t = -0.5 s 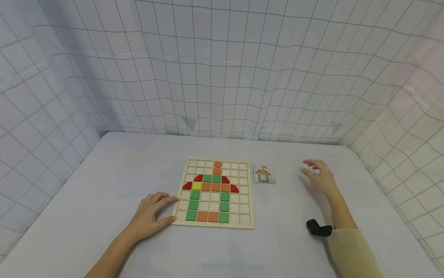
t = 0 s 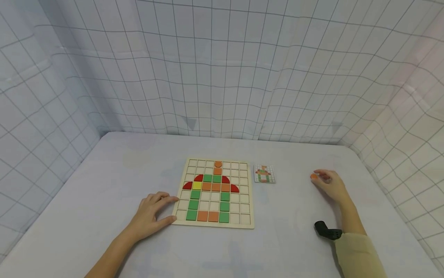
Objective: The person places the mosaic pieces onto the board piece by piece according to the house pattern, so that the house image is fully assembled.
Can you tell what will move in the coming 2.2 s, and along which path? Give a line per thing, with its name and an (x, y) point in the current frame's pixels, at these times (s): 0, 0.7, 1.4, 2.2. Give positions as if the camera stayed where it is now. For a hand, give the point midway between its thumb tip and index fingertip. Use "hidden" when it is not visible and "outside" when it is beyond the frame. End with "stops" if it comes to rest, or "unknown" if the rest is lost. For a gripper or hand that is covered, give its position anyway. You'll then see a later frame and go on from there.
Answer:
small round orange mosaic piece: (314, 177) (314, 176) (292, 161) (239, 158)
right hand: (306, 175) (307, 176) (284, 160) (233, 159)

